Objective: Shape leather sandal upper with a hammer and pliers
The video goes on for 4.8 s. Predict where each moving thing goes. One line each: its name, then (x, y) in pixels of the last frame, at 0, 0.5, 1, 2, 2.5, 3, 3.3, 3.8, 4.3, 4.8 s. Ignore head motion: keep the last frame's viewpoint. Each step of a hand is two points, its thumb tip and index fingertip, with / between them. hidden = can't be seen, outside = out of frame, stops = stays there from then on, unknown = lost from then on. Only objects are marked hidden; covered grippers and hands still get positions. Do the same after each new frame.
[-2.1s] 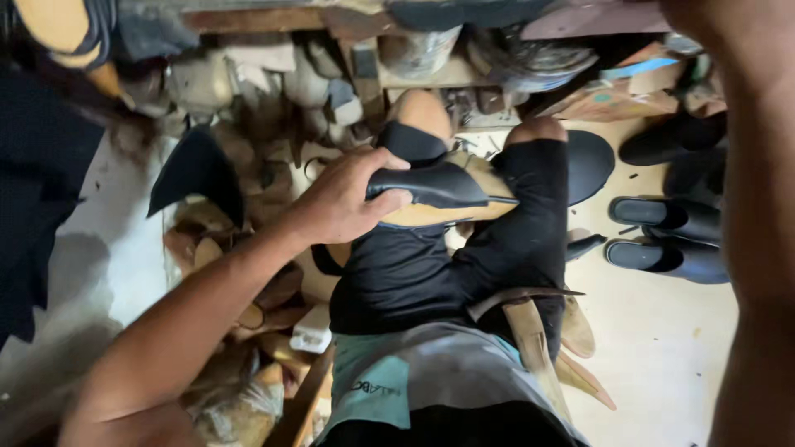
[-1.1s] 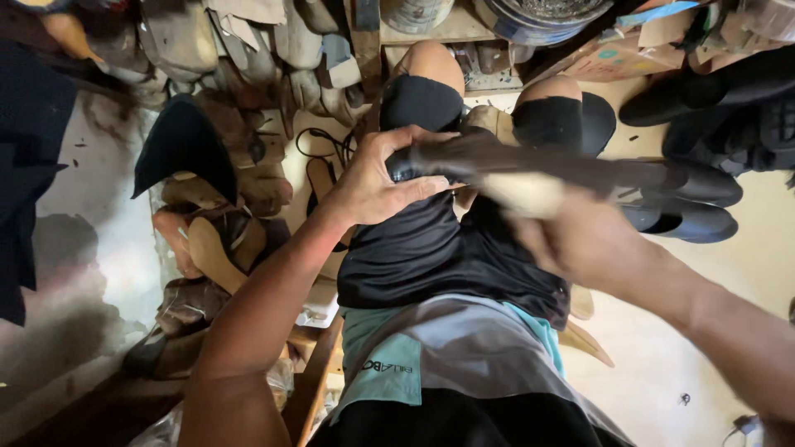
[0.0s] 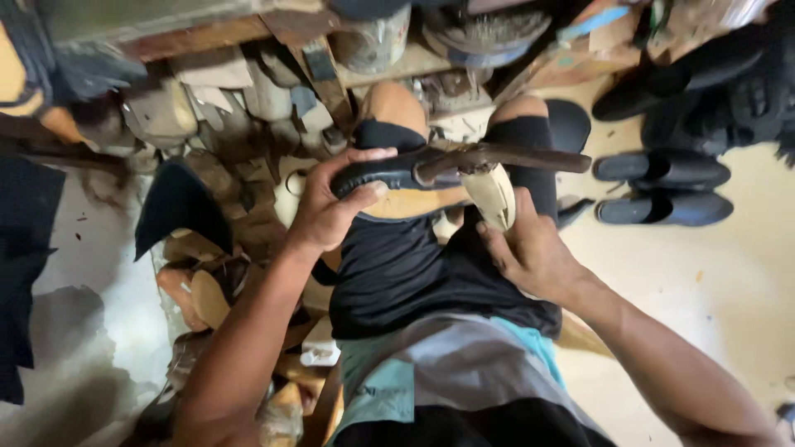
black leather sandal on wooden last: (400, 189) (409, 191) (415, 191) (380, 209) (399, 201) (408, 195) (409, 194) (416, 193) (409, 183) (415, 170)
wooden-handled cobbler's hammer: (489, 190) (490, 182) (499, 190) (387, 209) (369, 202) (489, 197) (496, 194) (476, 200) (487, 170) (402, 200)
left hand: (389, 186)/(389, 150) (378, 203)/(365, 170) (383, 201)/(360, 164) (379, 208)/(354, 179) (380, 200)/(355, 172) (377, 208)/(351, 174) (379, 198)/(353, 169) (382, 201)/(357, 171) (382, 192)/(352, 160) (372, 194)/(344, 164)
right hand: (485, 231)/(500, 211) (496, 217)/(507, 202) (487, 218)/(495, 212) (437, 232)/(448, 226) (434, 225)/(435, 208) (437, 221)/(442, 210) (464, 225)/(473, 214) (479, 231)/(490, 222) (476, 220)/(490, 213) (442, 214)/(449, 206)

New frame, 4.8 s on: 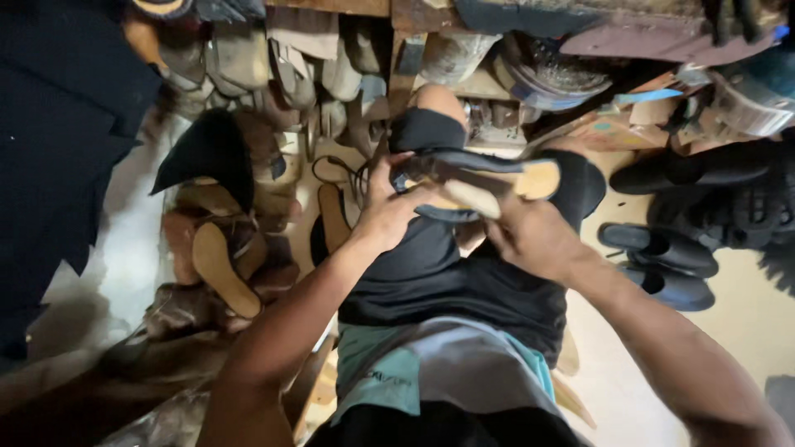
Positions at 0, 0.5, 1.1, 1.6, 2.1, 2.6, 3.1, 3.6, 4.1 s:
black leather sandal on wooden last: (478, 176) (487, 175) (507, 170) (534, 165) (567, 186) (559, 189) (556, 223) (544, 225) (545, 221)
wooden-handled cobbler's hammer: (475, 194) (640, 187) (604, 213) (600, 220) (675, 173) (533, 338) (542, 333) stops
left hand: (434, 187)/(413, 154) (472, 181)/(466, 149) (497, 165)/(487, 134) (538, 155)/(523, 122) (596, 175)/(570, 137) (622, 145)/(600, 102) (596, 201)/(588, 158) (590, 193)/(600, 155) (588, 202)/(597, 155)
right hand: (495, 221)/(504, 215) (600, 228)/(613, 204) (563, 246)/(578, 229) (571, 243)/(581, 234) (653, 229)/(671, 201) (558, 342)/(553, 335) (609, 175)/(622, 156) (611, 171)/(606, 168) (609, 170)/(610, 175)

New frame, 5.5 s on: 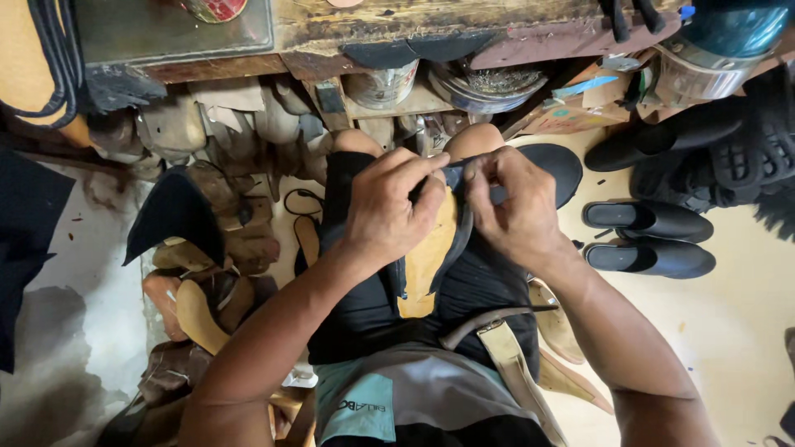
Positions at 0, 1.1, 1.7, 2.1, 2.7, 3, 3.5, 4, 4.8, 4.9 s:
black leather sandal on wooden last: (430, 246) (432, 248) (420, 261) (415, 233) (388, 239) (301, 253) (195, 219) (206, 234) (221, 223) (226, 225)
left hand: (437, 171)/(453, 156) (434, 170)/(451, 158) (445, 202)/(442, 146) (429, 161)/(430, 114) (400, 213)/(410, 148) (298, 229)/(286, 151) (174, 201)/(106, 150) (188, 202)/(115, 152) (227, 197)/(139, 134) (235, 197)/(144, 133)
right hand: (472, 171)/(475, 175) (460, 174)/(463, 179) (457, 170)/(461, 174) (399, 96)/(382, 24) outside outside outside outside (212, 221)/(159, 152) (224, 218)/(170, 161)

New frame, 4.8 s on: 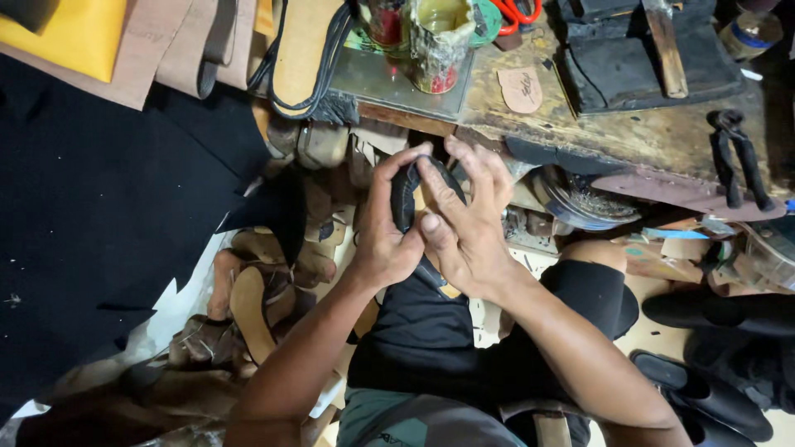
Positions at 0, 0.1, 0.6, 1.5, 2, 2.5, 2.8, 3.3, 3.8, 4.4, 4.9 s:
black leather sandal on wooden last: (424, 221) (426, 224) (412, 220) (412, 211) (429, 216) (434, 223) (437, 214) (445, 208) (448, 212) (460, 219) (448, 222)
left hand: (430, 205)/(416, 146) (434, 208)/(420, 147) (407, 198)/(389, 146) (409, 194)/(389, 137) (429, 206)/(423, 140) (443, 205)/(431, 145) (449, 217)/(434, 147) (446, 236)/(431, 155) (458, 224)/(435, 160) (466, 230)/(453, 168) (463, 217)/(453, 152)
right hand: (428, 217)/(423, 161) (435, 218)/(422, 168) (474, 35)/(455, 33) (455, 104)/(463, 115) (435, 214)/(426, 159) (441, 218)/(426, 177) (441, 227)/(433, 167) (442, 248)/(442, 179) (450, 261)/(454, 194) (456, 253)/(471, 189) (458, 242)/(462, 182)

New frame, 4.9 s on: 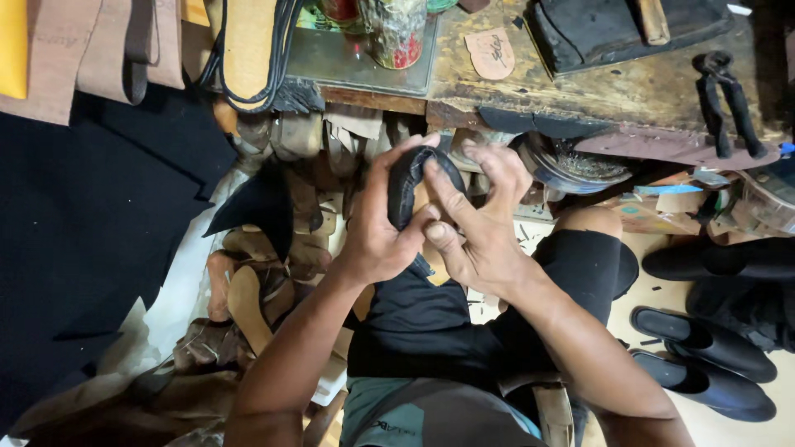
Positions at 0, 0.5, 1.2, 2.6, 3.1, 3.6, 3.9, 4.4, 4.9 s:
black leather sandal on wooden last: (422, 211) (426, 213) (430, 204) (417, 168) (389, 166) (428, 183) (445, 195) (465, 207) (455, 213)
left hand: (438, 204)/(419, 136) (437, 209)/(420, 144) (433, 218)/(423, 140) (357, 155)/(398, 142) (379, 183)/(380, 172) (428, 193)/(411, 165) (423, 203)/(473, 201) (448, 216)/(520, 254) (435, 248)/(489, 229)
right hand: (434, 232)/(431, 168) (433, 229)/(423, 171) (435, 227)/(428, 158) (414, 254)/(409, 213) (461, 268)/(459, 237) (471, 316)/(568, 235) (504, 320)/(605, 247) (572, 302)/(609, 232) (478, 368)/(583, 307)

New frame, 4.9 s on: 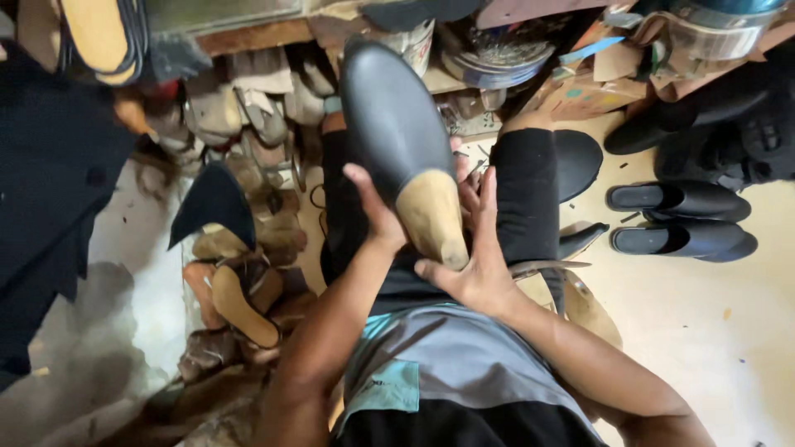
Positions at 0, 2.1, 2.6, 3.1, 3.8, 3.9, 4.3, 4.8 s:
black leather sandal on wooden last: (407, 155) (506, 234) (500, 232) (500, 232) (500, 232) (500, 232) (500, 232) hidden
black leather sandal on wooden last: (580, 240) (580, 240) (580, 243) (580, 240) (642, 187) (618, 144) (396, 123) (310, 138)
right hand: (418, 263)/(498, 171) (542, 210)/(559, 231) (550, 250)/(573, 277) (551, 248)/(564, 270) (617, 254)/(672, 225) (604, 230)/(689, 182) (456, 163)/(457, 101) (346, 143)/(318, 126)

